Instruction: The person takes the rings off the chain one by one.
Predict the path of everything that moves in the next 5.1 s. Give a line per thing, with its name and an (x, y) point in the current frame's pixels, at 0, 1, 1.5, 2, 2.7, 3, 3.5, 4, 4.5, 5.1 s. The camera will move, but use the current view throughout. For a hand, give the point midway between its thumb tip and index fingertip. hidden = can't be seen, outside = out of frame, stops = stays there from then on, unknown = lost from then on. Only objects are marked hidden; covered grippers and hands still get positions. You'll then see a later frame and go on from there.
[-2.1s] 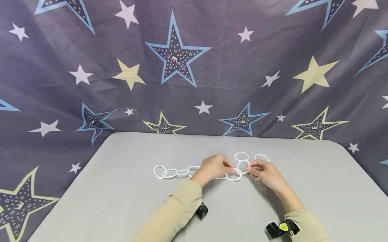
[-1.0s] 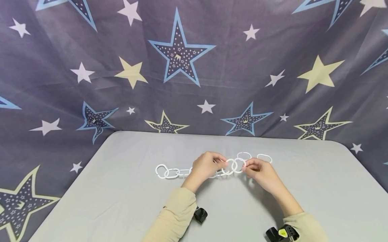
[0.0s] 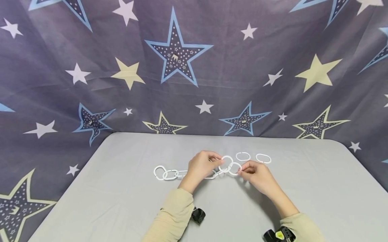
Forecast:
white plastic ring: (235, 169) (235, 170) (238, 168) (244, 166) (258, 165) (262, 166) (267, 169) stops
right hand: (235, 172) (235, 174) (238, 170) (244, 165) (257, 162) (261, 162) (263, 163) (263, 165) stops

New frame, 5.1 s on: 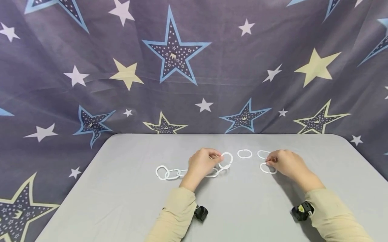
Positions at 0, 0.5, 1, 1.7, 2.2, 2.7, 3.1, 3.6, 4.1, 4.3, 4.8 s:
white plastic ring chain: (184, 173) (185, 173) (184, 173) (182, 173) (182, 174) (181, 174) (200, 174) (199, 173) stops
white plastic ring: (226, 161) (226, 160) (225, 160) (222, 158) (221, 157) (221, 156) (219, 157) (217, 157) (213, 162) (211, 163) (209, 165)
left hand: (219, 156) (219, 156) (218, 155) (216, 153) (215, 152) (214, 153) (212, 153) (210, 154) (207, 159) (205, 159) (203, 161)
right hand: (262, 163) (258, 160) (246, 160) (228, 161) (221, 164) (219, 167) stops

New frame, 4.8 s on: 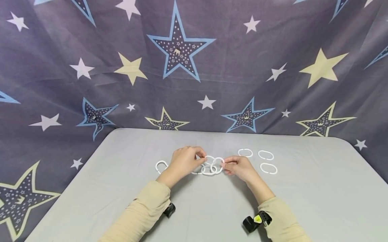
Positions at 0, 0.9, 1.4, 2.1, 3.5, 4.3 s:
white plastic ring chain: (196, 171) (195, 171) (195, 170) (190, 169) (200, 169) (204, 170)
white plastic ring: (209, 162) (208, 162) (206, 161) (207, 155) (223, 151) (226, 151)
left hand: (203, 158) (202, 158) (200, 157) (201, 151) (218, 147) (222, 147)

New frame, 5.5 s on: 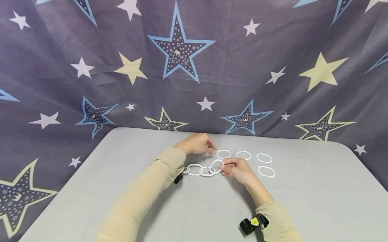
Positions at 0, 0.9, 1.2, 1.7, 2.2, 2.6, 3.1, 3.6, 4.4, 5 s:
white plastic ring chain: (190, 170) (193, 173) (186, 171) (173, 168) (173, 169) (173, 169) (169, 169) (165, 168) (163, 168) (191, 174)
left hand: (211, 151) (204, 165) (205, 171) (205, 175) (204, 176) (204, 174) (204, 173) (202, 171) (198, 170) (196, 166)

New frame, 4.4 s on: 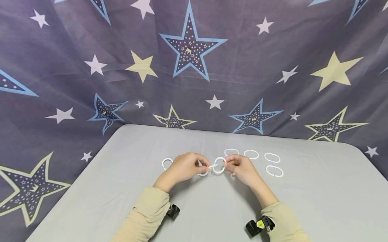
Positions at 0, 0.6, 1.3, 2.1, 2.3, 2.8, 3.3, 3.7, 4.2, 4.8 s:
white plastic ring chain: (172, 165) (199, 171) (199, 170) (200, 169) stops
white plastic ring: (219, 165) (219, 167) (217, 167) (219, 168) (220, 168) (223, 163) (237, 158) (248, 158) (252, 161) (254, 163)
left hand: (206, 168) (204, 163) (204, 159) stops
right hand: (220, 163) (220, 163) (218, 163) (219, 164) (220, 164) (226, 161) (238, 158) (248, 160) (253, 164) (257, 165)

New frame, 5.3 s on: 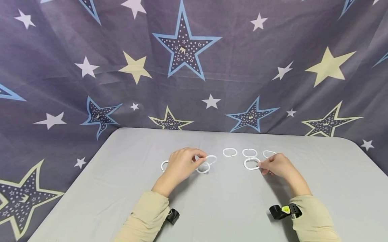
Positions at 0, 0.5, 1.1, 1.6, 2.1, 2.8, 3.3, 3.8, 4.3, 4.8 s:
white plastic ring chain: (199, 168) (198, 168) (196, 167) (196, 167) (194, 168) (194, 167) (193, 166) (192, 167) (188, 167) (184, 166)
left hand: (203, 158) (201, 156) (200, 155) (199, 155) (199, 155) (198, 155) (197, 154) (197, 153) (193, 153) (187, 153)
right hand: (256, 167) (257, 167) (246, 161) (238, 157) (226, 160) (205, 159) (195, 160) stops

